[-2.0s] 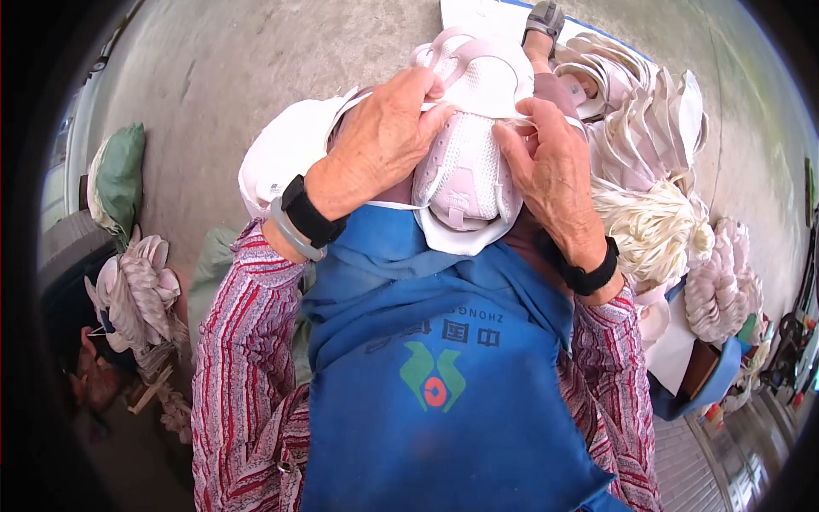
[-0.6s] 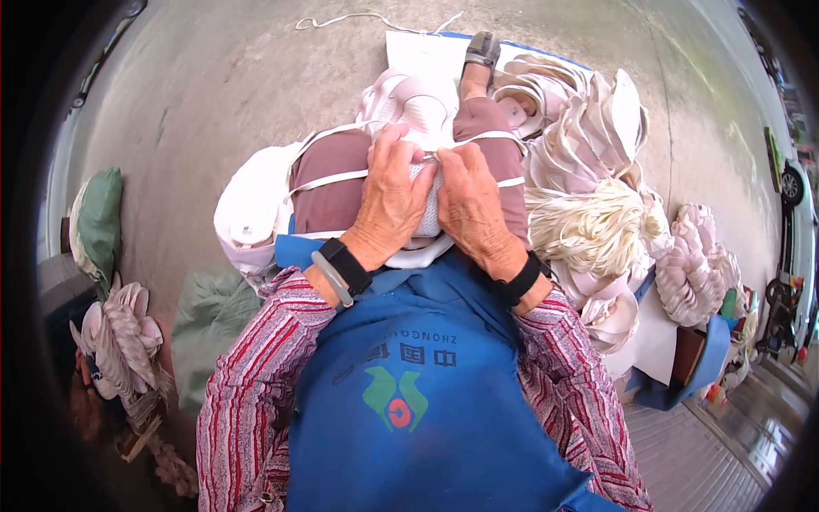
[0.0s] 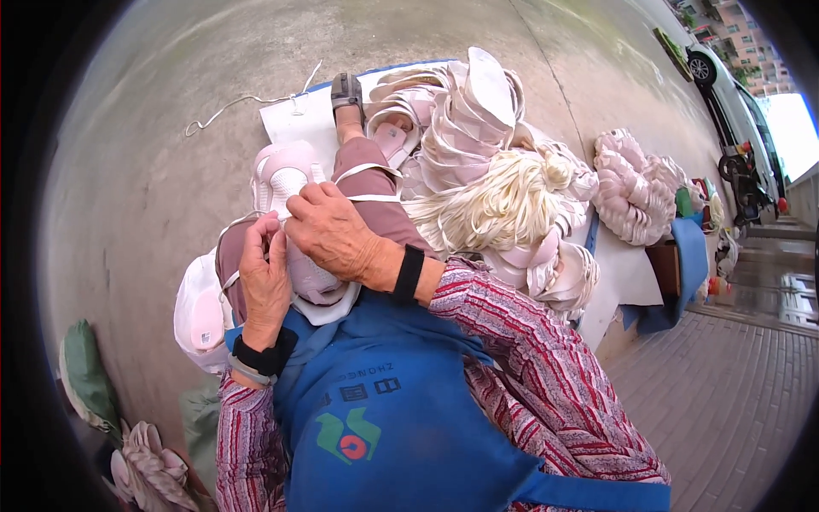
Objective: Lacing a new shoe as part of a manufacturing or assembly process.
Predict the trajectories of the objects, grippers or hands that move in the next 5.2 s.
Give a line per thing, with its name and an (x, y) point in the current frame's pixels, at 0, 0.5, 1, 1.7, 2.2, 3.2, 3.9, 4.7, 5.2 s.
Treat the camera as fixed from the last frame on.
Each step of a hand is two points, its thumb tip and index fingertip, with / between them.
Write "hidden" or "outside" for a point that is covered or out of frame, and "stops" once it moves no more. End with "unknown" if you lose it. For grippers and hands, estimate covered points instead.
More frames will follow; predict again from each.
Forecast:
flat white shoelace: (284, 220) (281, 221) (288, 225) (286, 226) (285, 215) (281, 219) (278, 213) (270, 213) (272, 208)
left hand: (281, 236)/(274, 220) (278, 250)/(265, 214) (277, 246)/(274, 213) (272, 242)/(279, 219) (269, 237)/(275, 213) (274, 235)/(276, 225) (276, 228)/(271, 218) (262, 220)/(263, 218) (260, 207)/(256, 215)
right hand: (300, 237)/(299, 224) (294, 238)/(296, 230) (296, 233)/(305, 225) (290, 235)/(304, 229) (290, 227)/(303, 224) (284, 231)/(295, 222) (281, 226)/(286, 215) (273, 225)/(281, 220) (274, 227)/(277, 222)

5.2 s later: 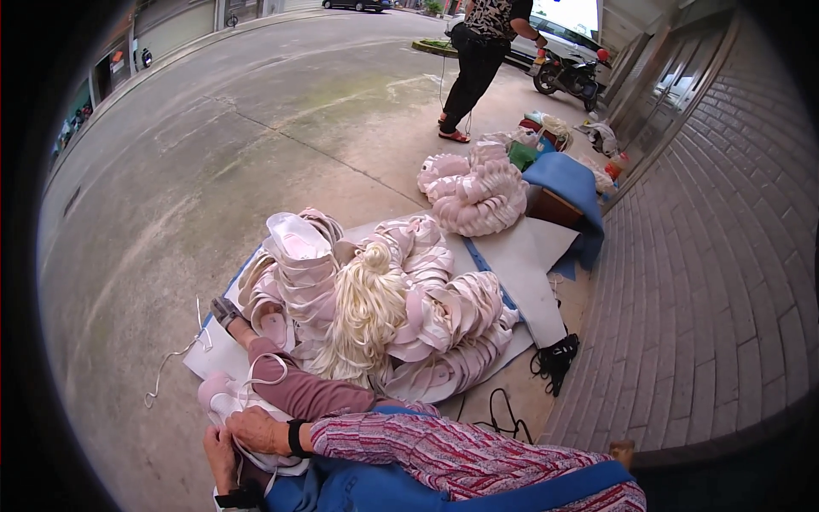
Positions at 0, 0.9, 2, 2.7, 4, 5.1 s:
flat white shoelace: (230, 424) (229, 432) (226, 430) (226, 423) (324, 345) (276, 409)
left hand: (224, 428)/(226, 435) (241, 444)/(231, 433) (231, 446)/(225, 436) (235, 436)/(227, 436) (298, 453)/(256, 428) (242, 424)/(245, 422)
right hand: (239, 435)/(239, 431) (242, 439)/(238, 429) (238, 437)/(233, 431) (238, 443)/(237, 436) (487, 177)/(478, 185) (268, 450)/(277, 445)

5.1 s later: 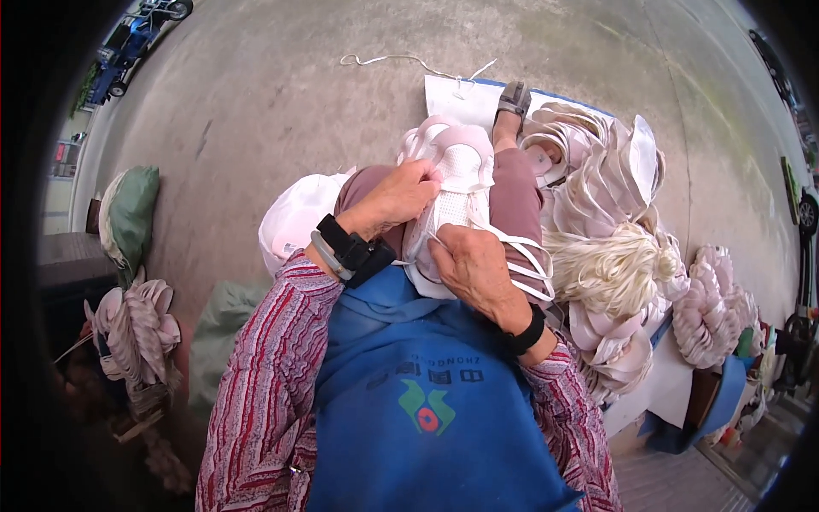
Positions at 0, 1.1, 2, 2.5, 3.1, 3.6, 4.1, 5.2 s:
pink and white shoe upper: (454, 202) (453, 201) (446, 208) (443, 208) (456, 222) (456, 222) (456, 222) (434, 233)
flat white shoelace: (489, 230) (462, 279) (428, 223) (427, 252) (430, 226) (434, 246) (423, 259) (261, 284)
left hand: (437, 190)/(438, 190) (460, 228)/(459, 247) (409, 236)/(421, 264) (426, 269)/(425, 300) (334, 160)/(342, 175) (334, 156)/(337, 173) (332, 178)/(385, 186) (135, 250)/(220, 298)
right hand: (434, 244)/(447, 251) (435, 318)/(436, 317) (469, 231)/(477, 204) (466, 219)/(446, 182) (596, 251)/(592, 250) (573, 260)/(559, 252) (546, 284)/(540, 275) (435, 208)/(436, 154)

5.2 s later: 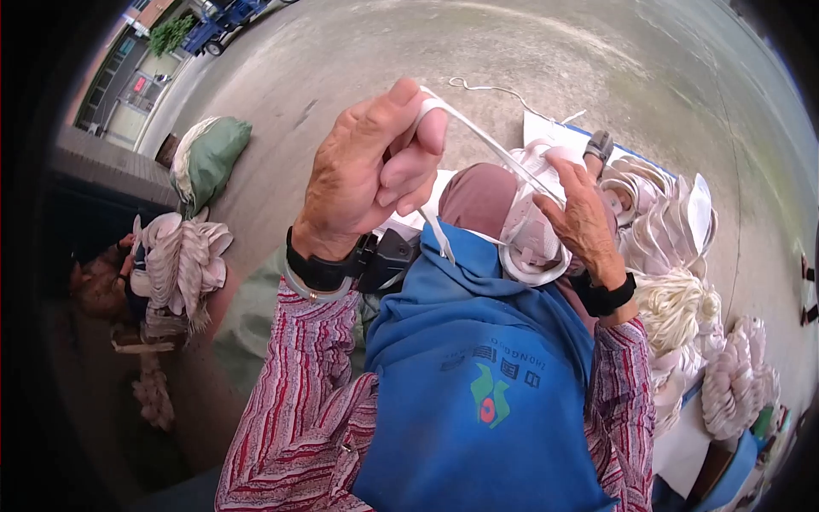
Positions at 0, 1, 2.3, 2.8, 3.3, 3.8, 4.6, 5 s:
flat white shoelace: (486, 138) (670, 185) (771, 246) (495, 171) (493, 195) (530, 202) (558, 201) (536, 193)
left hand: (389, 75)/(437, 142) (491, 130)/(489, 157) (589, 176)/(578, 197) (176, 119)/(187, 106) (286, 142)/(293, 127) (508, 167)/(517, 171) (540, 198)/(533, 195) (526, 177)/(517, 177)
right hand: (543, 198)/(552, 156) (790, 173)/(751, 155) unknown

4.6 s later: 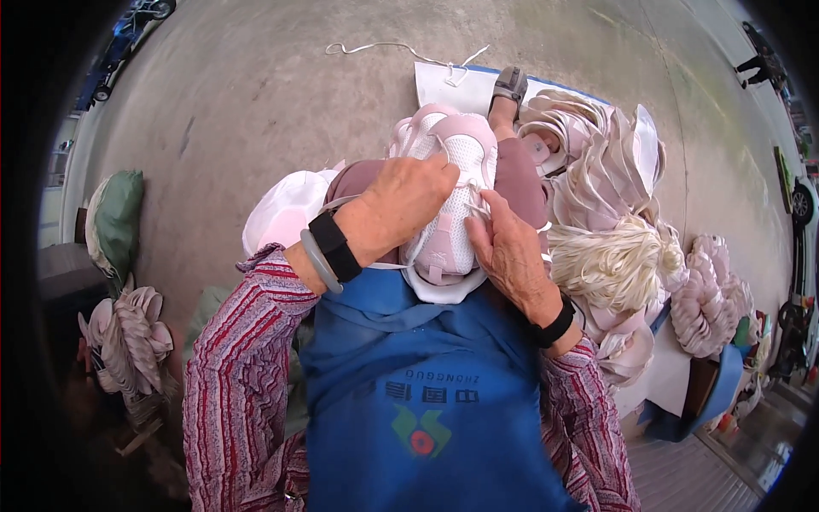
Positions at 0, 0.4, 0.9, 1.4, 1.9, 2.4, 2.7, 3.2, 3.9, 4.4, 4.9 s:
flat white shoelace: (466, 187) (434, 185) (432, 209) (452, 229) (460, 237) (477, 263) (487, 285) (465, 293) (445, 300) (444, 273) (495, 277)
left hand: (441, 189)/(432, 188) (416, 169)/(406, 170) (432, 262)/(429, 253) (419, 236)/(430, 227) (443, 248)/(459, 247) (461, 280)/(465, 303) (476, 303)/(474, 315) (473, 284)/(471, 297) (425, 230)/(433, 256) (458, 279)/(448, 304) (511, 325)/(492, 343)
right hand: (472, 224)/(486, 198) (468, 221)/(481, 194) (472, 214)/(484, 191) (462, 247)/(435, 246) (458, 251)/(435, 231) (481, 268)/(451, 253) (516, 275)/(479, 263) unknown

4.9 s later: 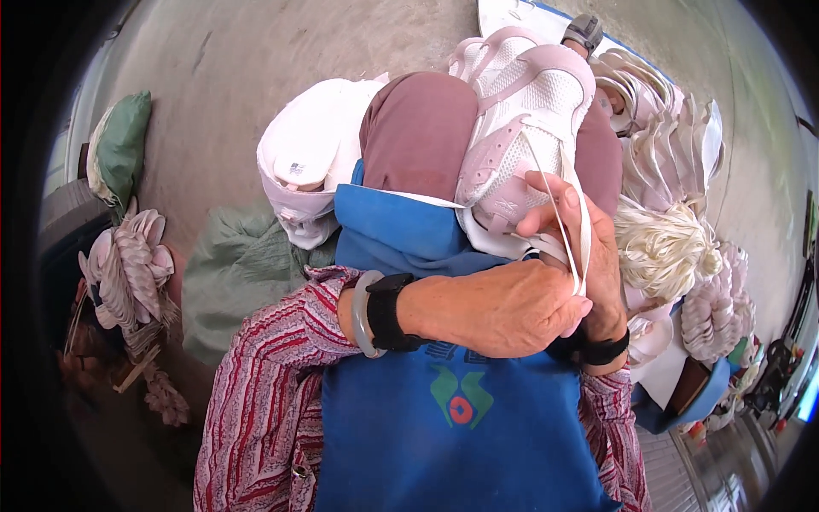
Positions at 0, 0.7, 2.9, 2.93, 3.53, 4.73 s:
flat white shoelace: (573, 250) (530, 210) (529, 146) stops
left hand: (583, 312)/(552, 323) (531, 234)/(513, 253) (459, 140)/(451, 139) (462, 138)/(456, 134) (474, 124)/(468, 121) (487, 110)/(479, 115)
right hand: (557, 196)/(533, 179) (527, 221)/(522, 227) (566, 220)/(587, 174) (565, 221)/(587, 176) (552, 215)/(564, 198) (576, 164)/(575, 158)

